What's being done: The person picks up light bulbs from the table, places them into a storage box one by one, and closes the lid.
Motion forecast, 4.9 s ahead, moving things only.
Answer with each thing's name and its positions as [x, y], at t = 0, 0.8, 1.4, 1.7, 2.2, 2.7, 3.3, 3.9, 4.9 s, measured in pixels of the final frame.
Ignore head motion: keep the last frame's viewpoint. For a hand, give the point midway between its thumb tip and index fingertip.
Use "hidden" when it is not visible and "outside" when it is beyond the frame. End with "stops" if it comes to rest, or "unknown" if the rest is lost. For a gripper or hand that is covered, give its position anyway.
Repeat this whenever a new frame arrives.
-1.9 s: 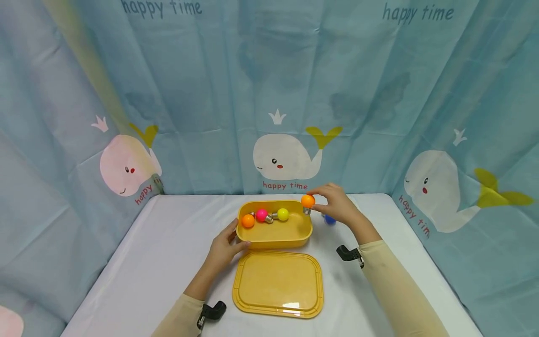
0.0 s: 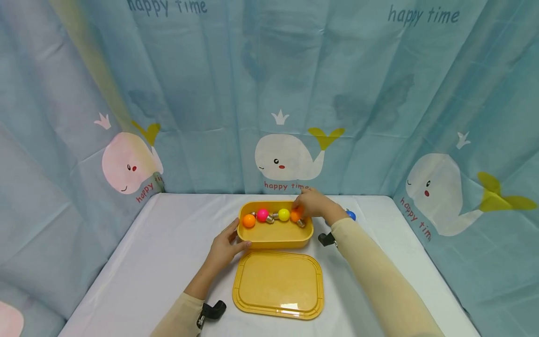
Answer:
blue light bulb: [332, 220] [332, 220] [332, 220] [332, 220] [332, 220] [332, 220] [332, 219] [331, 219] [329, 209]
right hand: [291, 215] [296, 208] [301, 212] [304, 216] [315, 213] [329, 212] [330, 218] [330, 218] [327, 209]

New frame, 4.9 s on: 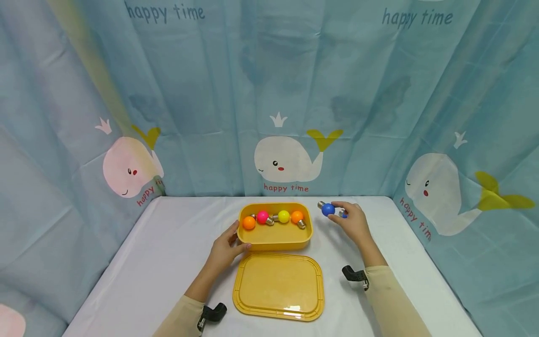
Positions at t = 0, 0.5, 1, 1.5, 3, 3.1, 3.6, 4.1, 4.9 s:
blue light bulb: [328, 210] [314, 201] [291, 204] [271, 211] [264, 239] stops
right hand: [326, 210] [312, 202] [287, 206] [266, 212] [254, 222] [254, 219] [272, 204] [302, 197] [336, 204]

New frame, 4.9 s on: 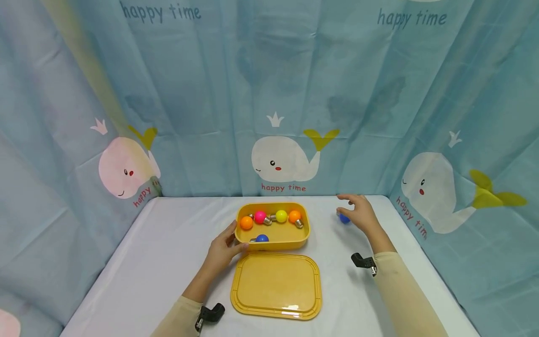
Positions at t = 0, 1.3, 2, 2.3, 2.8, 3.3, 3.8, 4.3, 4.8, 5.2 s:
blue light bulb: [344, 218] [345, 217] [343, 213] [338, 209] [323, 204] [305, 206] [291, 215] [283, 219] [280, 225] [280, 228]
right hand: [333, 203] [343, 217] [341, 213] [337, 209] [322, 205] [302, 208] [287, 216] [279, 220] [275, 225] [275, 227]

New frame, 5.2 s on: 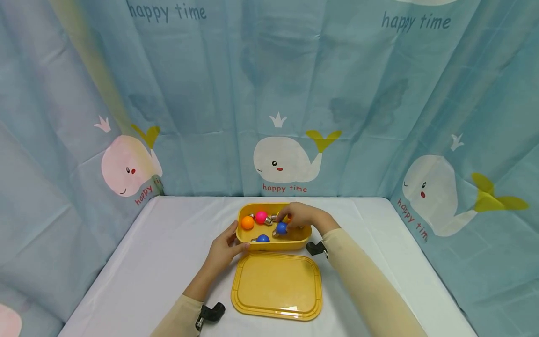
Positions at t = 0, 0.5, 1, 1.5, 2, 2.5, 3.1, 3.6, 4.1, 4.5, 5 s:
blue light bulb: [281, 228] [289, 238] stops
yellow box lid: [277, 286] [277, 286] [277, 286] [277, 286] [277, 286] [277, 286] [277, 286] [277, 286] [278, 283] [279, 272] [276, 253]
left hand: [238, 233] [237, 233] [238, 232] [238, 233] [234, 237] [231, 261] [232, 278] [231, 280] [230, 278] [229, 265] [225, 242]
right hand: [276, 227] [278, 226] [288, 227] [296, 233] [312, 245] [316, 264] [315, 278] [312, 282] [316, 279] [319, 270] [316, 256]

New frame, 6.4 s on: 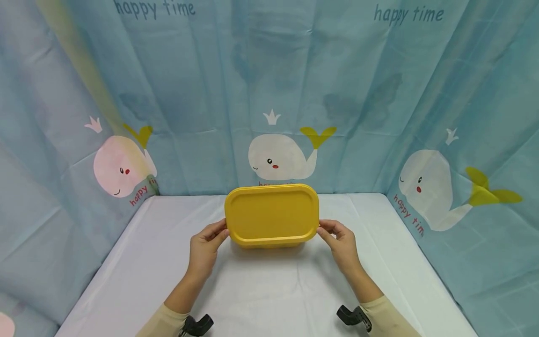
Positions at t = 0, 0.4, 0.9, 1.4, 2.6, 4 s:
right hand: [313, 228] [314, 223] [314, 226] [310, 225] [303, 223] [301, 226]

